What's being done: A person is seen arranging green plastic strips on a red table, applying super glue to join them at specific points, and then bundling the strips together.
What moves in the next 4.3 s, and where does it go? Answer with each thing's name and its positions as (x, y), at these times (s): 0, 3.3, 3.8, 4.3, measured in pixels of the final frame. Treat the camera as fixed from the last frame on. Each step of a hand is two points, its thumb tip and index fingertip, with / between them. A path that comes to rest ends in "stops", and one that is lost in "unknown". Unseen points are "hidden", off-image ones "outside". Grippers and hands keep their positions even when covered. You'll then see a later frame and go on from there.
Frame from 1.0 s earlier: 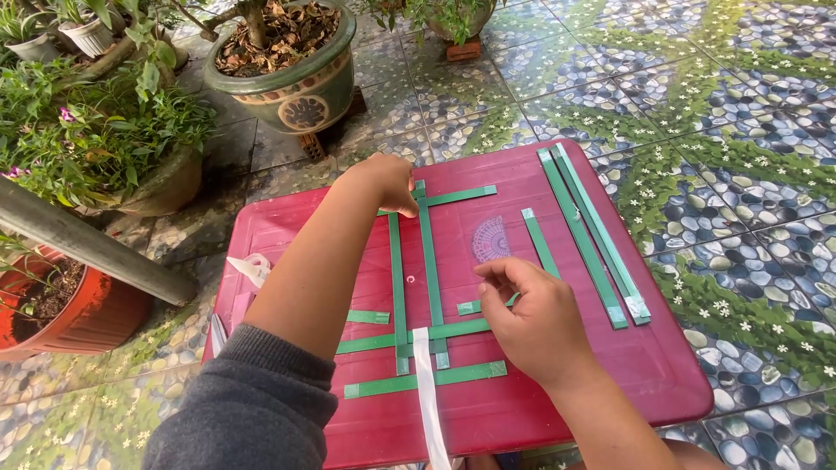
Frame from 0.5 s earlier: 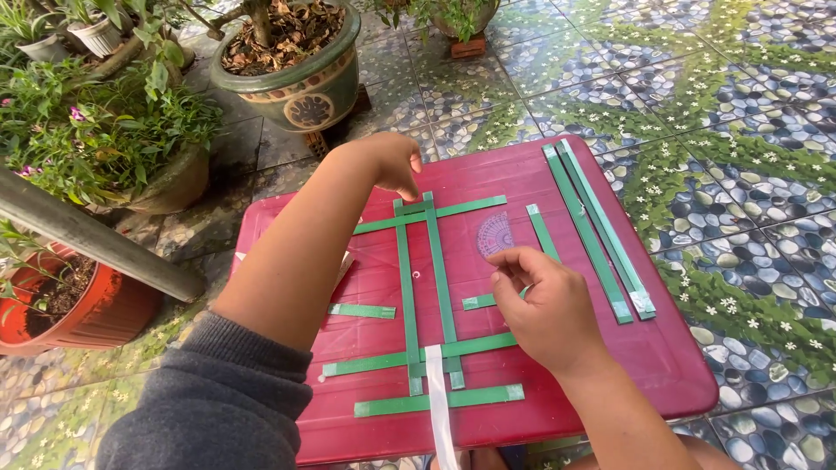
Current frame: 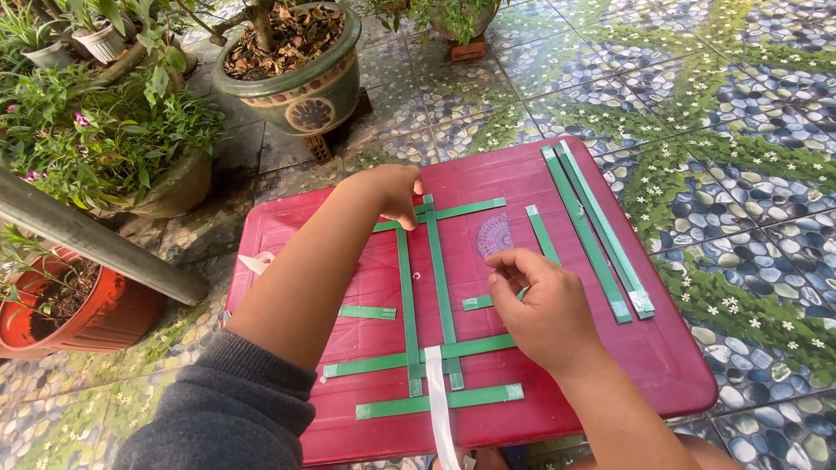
green strip frame with white ribbon: (426, 300) outside outside outside
left hand: (408, 231)/(416, 196) outside outside outside

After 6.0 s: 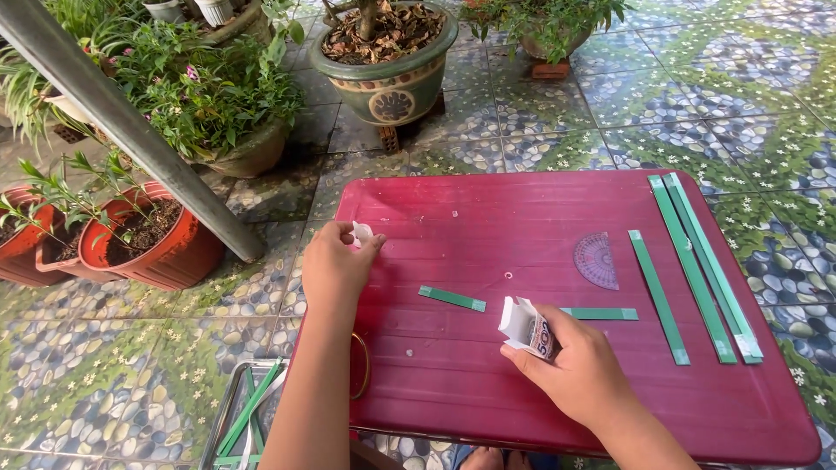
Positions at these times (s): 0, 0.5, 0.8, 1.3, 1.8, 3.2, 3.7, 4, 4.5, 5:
502 super glue box: (528, 329) (527, 330) (537, 329) (539, 335) (540, 349) (540, 349) (543, 323) (536, 317) (537, 311) (539, 310)
white super glue bottle: (361, 235) (471, 275) (508, 294) (503, 278) (531, 277) (474, 257) (480, 268) (487, 272) (501, 283) hidden
left hand: (382, 239)/(352, 233) (496, 281)/(486, 288) (533, 305)/(523, 310) (519, 288)/(541, 272) (532, 295)/(529, 286) (463, 277)/(480, 277) (493, 280)/(489, 273) (502, 277)/(495, 266) (517, 291)/(507, 290) (529, 300)/(529, 292)
right hand: (509, 353)/(527, 309) (510, 350)/(527, 311) (515, 344)/(527, 313) (515, 348)/(526, 327) (606, 285)/(583, 252) (525, 304)/(527, 319) (539, 348)/(544, 301) (524, 334)/(537, 297) (523, 334)/(540, 303) (524, 334)/(541, 306)

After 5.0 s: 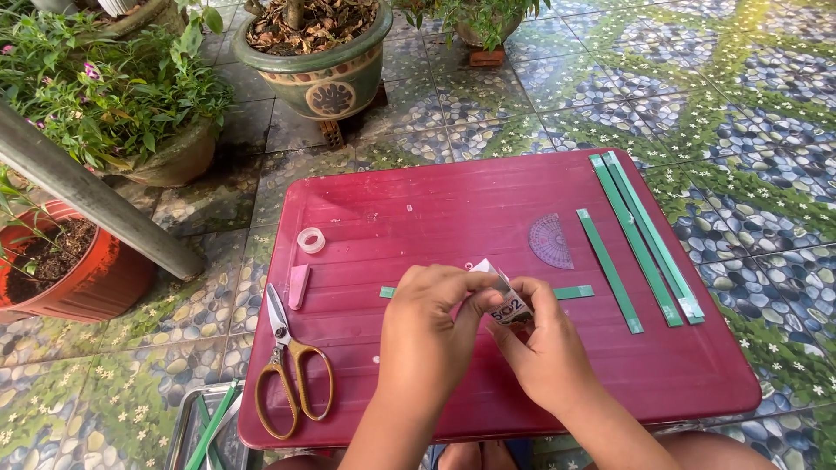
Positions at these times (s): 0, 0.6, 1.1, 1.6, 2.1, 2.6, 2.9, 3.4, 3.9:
502 super glue box: (503, 298) (491, 288) (116, 324) outside (224, 465) stops
short green plastic strip: (389, 292) (389, 292) (389, 292) (389, 292) (389, 292) (389, 292) (423, 295) (452, 291) (351, 256)
short green plastic strip: (570, 292) (570, 292) (570, 292) (556, 294) (545, 295) (536, 296) (545, 307) (494, 303) (350, 256)
left hand: (495, 290)/(493, 282) (502, 309)/(478, 278) (117, 338)/(93, 346) outside outside (236, 368)/(238, 348) (410, 305)/(414, 280) (463, 302)/(455, 303) (358, 279)/(350, 269)
right hand: (491, 323)/(504, 293) (487, 329)/(504, 278) (487, 341)/(501, 289) (507, 314)/(501, 303) (489, 316)/(488, 279) (530, 311)/(522, 290) (569, 320)/(555, 298) (511, 309)/(521, 321) (506, 306)/(494, 292)

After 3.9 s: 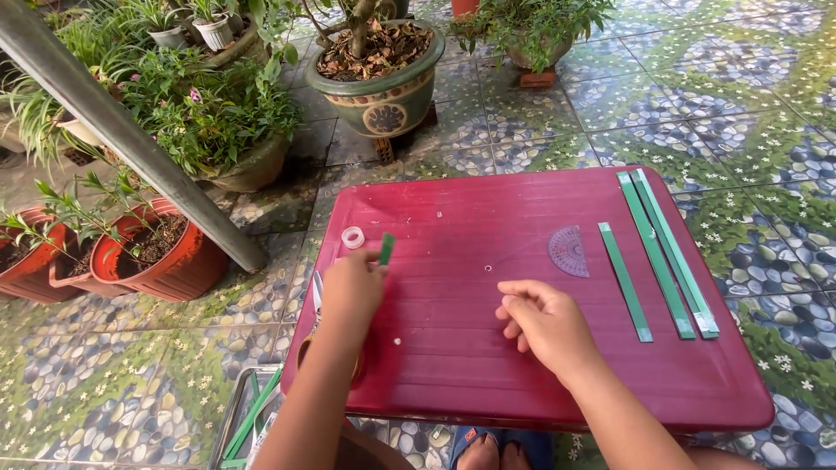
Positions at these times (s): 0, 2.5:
left hand: (385, 271)/(379, 263) outside

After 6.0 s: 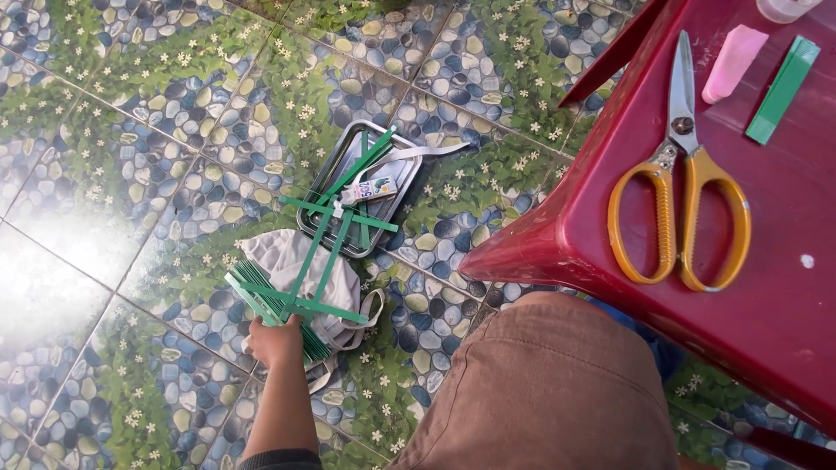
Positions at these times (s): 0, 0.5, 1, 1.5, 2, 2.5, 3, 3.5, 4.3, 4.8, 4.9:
bundle of green plastic strips: (276, 309) (248, 315) (530, 76) hidden hidden hidden hidden hidden (275, 261) (310, 205) (308, 180)
medium green plastic strip: hidden hidden outside outside outside outside outside outside (316, 258) (338, 198) (336, 178)
left hand: (298, 317)/(260, 322) (271, 338)/(270, 350) (534, 261)/(502, 247) unknown

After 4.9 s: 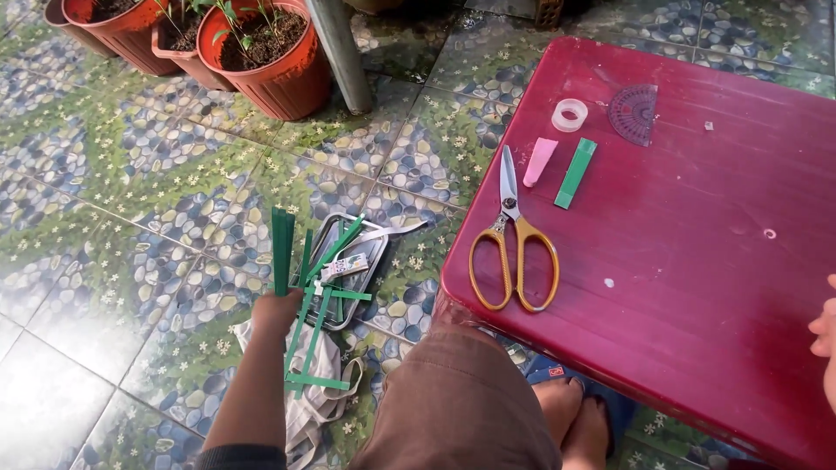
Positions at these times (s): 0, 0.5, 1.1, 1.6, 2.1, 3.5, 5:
bundle of green plastic strips: (282, 265) (295, 252) outside outside outside (810, 256) outside
medium green plastic strip: (306, 261) (333, 262) hidden hidden hidden hidden hidden
left hand: (302, 294)/(295, 302) (318, 284)/(324, 286) outside outside outside/(833, 361) outside outside

